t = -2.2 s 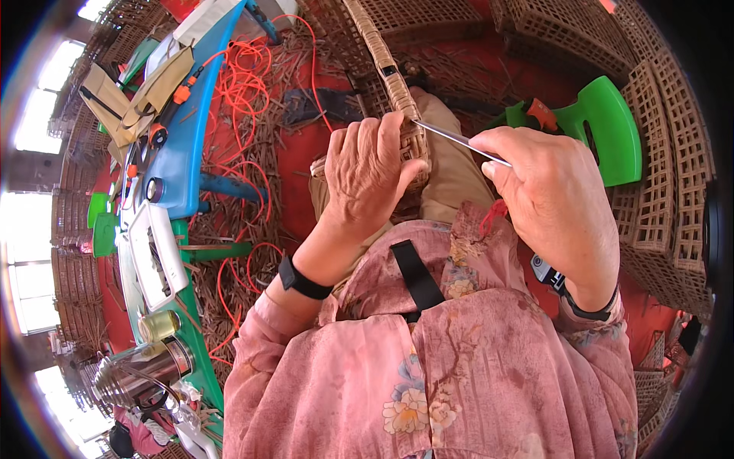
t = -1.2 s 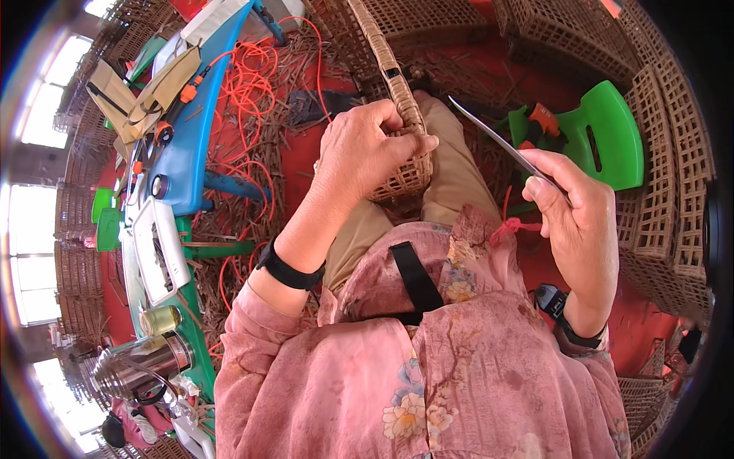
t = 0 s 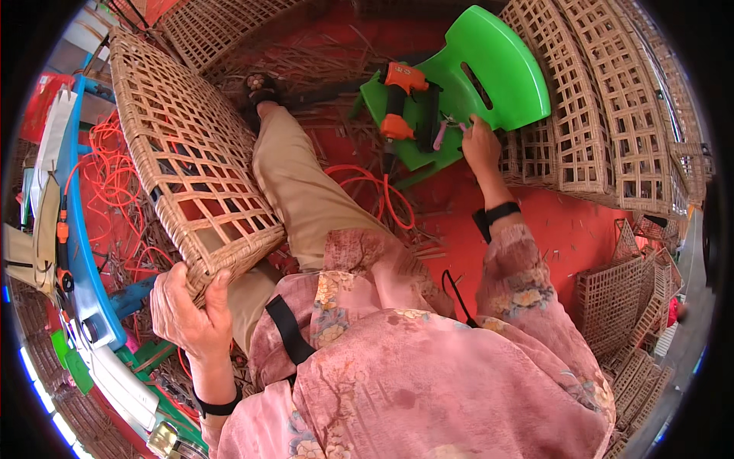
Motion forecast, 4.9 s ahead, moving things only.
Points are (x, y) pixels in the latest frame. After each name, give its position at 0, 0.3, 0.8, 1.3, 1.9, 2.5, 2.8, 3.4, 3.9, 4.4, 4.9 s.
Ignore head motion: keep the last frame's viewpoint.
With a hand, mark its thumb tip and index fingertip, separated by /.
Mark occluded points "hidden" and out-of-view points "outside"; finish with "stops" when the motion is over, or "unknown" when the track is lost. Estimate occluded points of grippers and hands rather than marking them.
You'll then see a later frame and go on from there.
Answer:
woven wicker basket frame: (195, 161) (185, 163) (172, 190) (159, 202) (143, 217) (142, 221) (141, 221) (138, 226) (139, 230) (140, 225) (149, 208)
metal weaving awl: (464, 126) (463, 77) hidden hidden hidden hidden hidden hidden hidden hidden hidden
orange pneumatic staple gun: (407, 103) (407, 103) (381, 90) (404, 91) (190, 326) (160, 304) (146, 301) (176, 304) (174, 326) (237, 279) (435, 212)
left hand: (226, 268)/(182, 261) (229, 273)/(188, 269) (251, 269)/(203, 263) (242, 263)/(206, 267) (223, 273)/(188, 277) (224, 273)/(192, 279) (225, 274)/(194, 277) (216, 260)/(187, 268) (218, 262)/(191, 272) (218, 267)/(188, 270) (239, 260)/(199, 247)
right hand: (468, 130)/(472, 117) (450, 100)/(466, 83) (386, 109)/(417, 89) (501, 90)/(494, 57) (266, 384)/(296, 253) (173, 304)/(246, 181) (127, 282)/(183, 217) (177, 315)/(215, 243) (154, 327)/(206, 261) (236, 329)/(276, 244) (438, 205)/(447, 193)

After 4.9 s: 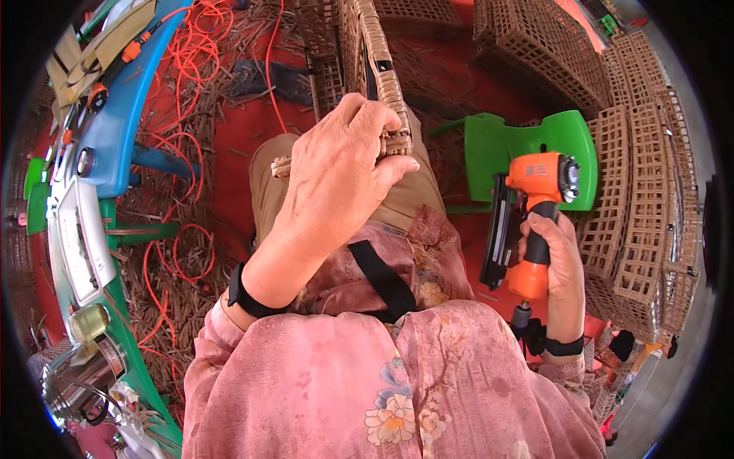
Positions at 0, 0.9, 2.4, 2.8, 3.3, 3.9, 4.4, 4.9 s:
woven wicker basket frame: (365, 67) outside (346, 72) (348, 71) (320, 68) (313, 38) (336, 92) (335, 107)
orange pneumatic staple gun: (530, 218) (489, 139) hidden hidden hidden (499, 152) stops
left hand: (405, 163)/(389, 128) (389, 171)/(372, 150) (244, 142)/(288, 153) (302, 179)/(288, 142) (214, 140)/(215, 115) (244, 90)/(234, 83) (233, 114)/(213, 109) (208, 102)/(189, 119)
right hand: (535, 214)/(533, 214) (474, 151)/(497, 132) outside outside outside (275, 9)/outside outside (519, 26)/(496, 17)

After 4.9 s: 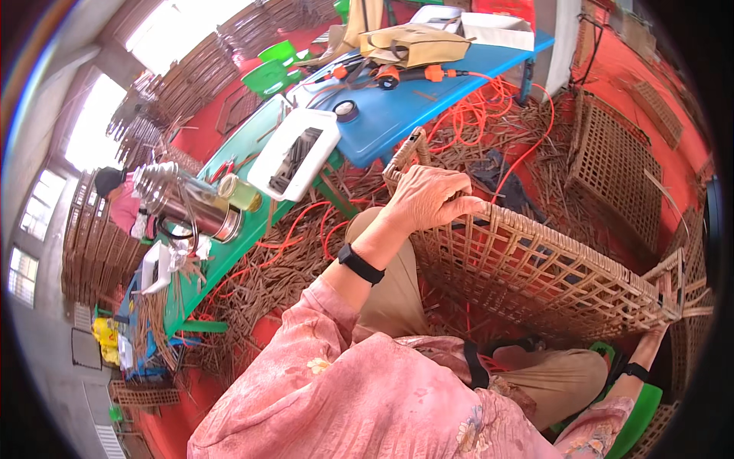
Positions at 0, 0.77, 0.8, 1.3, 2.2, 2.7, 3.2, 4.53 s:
woven wicker basket frame: (533, 270) (518, 281) (519, 278) (552, 247) (530, 212) (538, 213) (537, 196) (531, 209)
long wicker strip: (663, 193) (659, 233) (663, 242) (657, 308) (572, 219) (587, 241) (621, 244) (607, 338)
left hand: (480, 206)/(457, 197) (515, 221)/(483, 225) (522, 211)/(488, 215) (579, 88)/(564, 78) (522, 268)/(529, 247) (534, 312)/(539, 286) (531, 303)/(539, 280) (542, 324)/(531, 294)
right hand: (681, 291)/(673, 272) (681, 294)/(672, 280) (685, 301)/(676, 287) (634, 328)/(621, 308) (560, 280)/(535, 279) (583, 284)/(572, 270) (609, 275)/(593, 262) (606, 358)/(604, 335)

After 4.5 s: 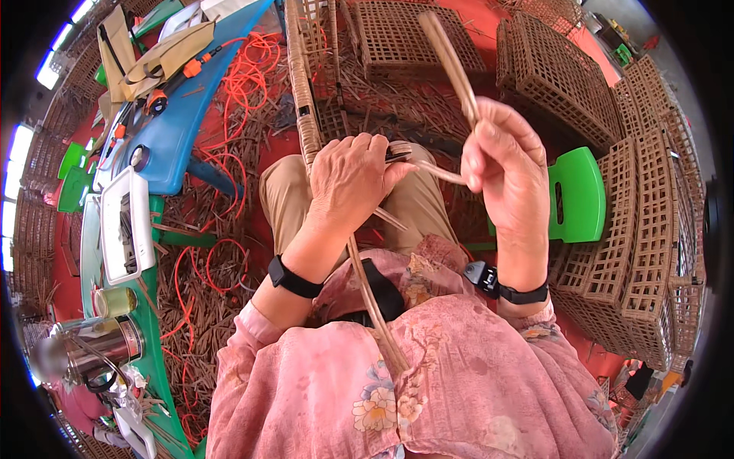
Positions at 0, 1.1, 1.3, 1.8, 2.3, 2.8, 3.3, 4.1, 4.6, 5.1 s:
woven wicker basket frame: (319, 92) (318, 98) (319, 96) (318, 95) (318, 95) (316, 96) (315, 100) (328, 88) (337, 126) (334, 116)
long wicker strip: (470, 115) (435, 220) (437, 230) (414, 243) (403, 248) (401, 251) (404, 245) (437, 189) (380, 116) (353, 88)
left hand: (412, 169)/(378, 154) (391, 191)/(386, 143) (391, 189)/(386, 142) (391, 186)/(386, 140) (385, 184)/(385, 141) (380, 179)/(384, 141) (384, 180)/(383, 139) (392, 138)/(382, 137) (359, 52)/(349, 43) (322, 14)/(306, 22)
right hand: (487, 129)/(466, 117) (440, 197)/(431, 203) (433, 192)/(424, 203) (420, 180)/(414, 191) (415, 180)/(405, 192) (412, 164)/(406, 178) (411, 156)/(408, 173) (426, 218)/(439, 205) (403, 230)/(418, 184) (381, 182)/(398, 149)

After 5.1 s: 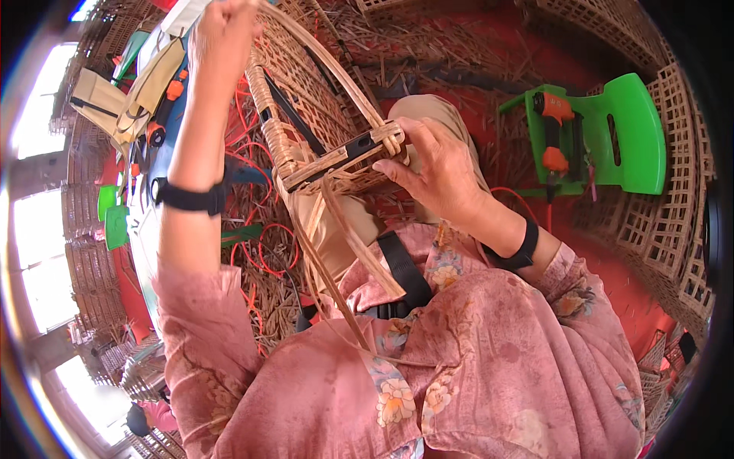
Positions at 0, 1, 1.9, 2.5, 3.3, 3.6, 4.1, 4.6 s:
woven wicker basket frame: (310, 103) (299, 69) (302, 91) (299, 74) (287, 144) (299, 154) (272, 107) (289, 107)
long wicker strip: (327, 60) (367, 60) (364, 98) (368, 107) (350, 149) (359, 159) (361, 163) (362, 171)
left hand: (249, 1)/(241, 15) (392, 100)/(381, 108) (240, 18)/(207, 32) outside (214, 103)/(193, 98) (225, 99)/(193, 99) (356, 199)/(346, 194) (387, 208)/(384, 210)
right hand: (385, 164)/(395, 121) (379, 162)/(393, 124) (418, 141)/(404, 178) (394, 154)/(377, 170) (397, 162)/(383, 193) (417, 161)/(396, 196) (538, 169)/(533, 170) (593, 159)/(596, 152)

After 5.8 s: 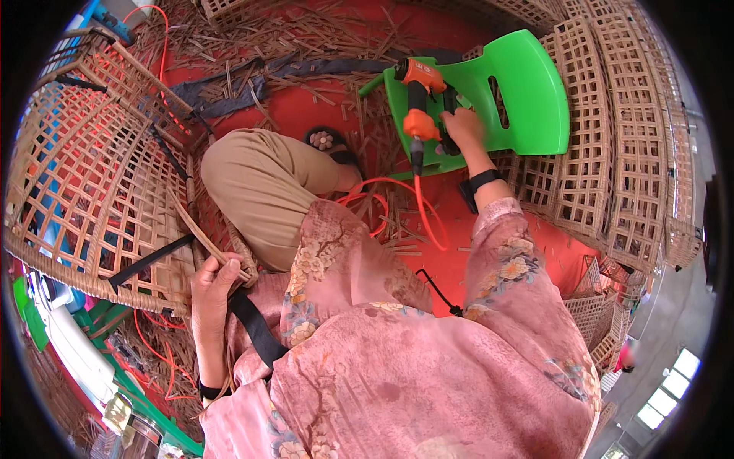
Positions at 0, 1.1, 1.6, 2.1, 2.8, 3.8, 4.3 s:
woven wicker basket frame: (103, 184) (105, 182) (94, 202) (123, 229) (128, 230) (143, 241) (143, 236)
pink-handled snips: hidden (457, 146) (516, 90) (374, 96) (225, 221) (271, 276) (259, 272)
long wicker strip: (197, 229) (198, 231) (192, 232) (206, 204) (216, 190) (212, 191) (178, 194)
left hand: (235, 262)/(240, 258) (235, 262)/(241, 261) (235, 259)/(244, 257) (252, 242)/(256, 241) (251, 238)/(255, 237) (246, 228)/(253, 231) (218, 208)/(229, 199)
right hand: (444, 114)/(456, 119) (451, 132)/(457, 142) (529, 103)/(523, 101) (457, 83)/(429, 78) (281, 211)/(282, 193) (291, 296)/(319, 278) (285, 283)/(307, 275)

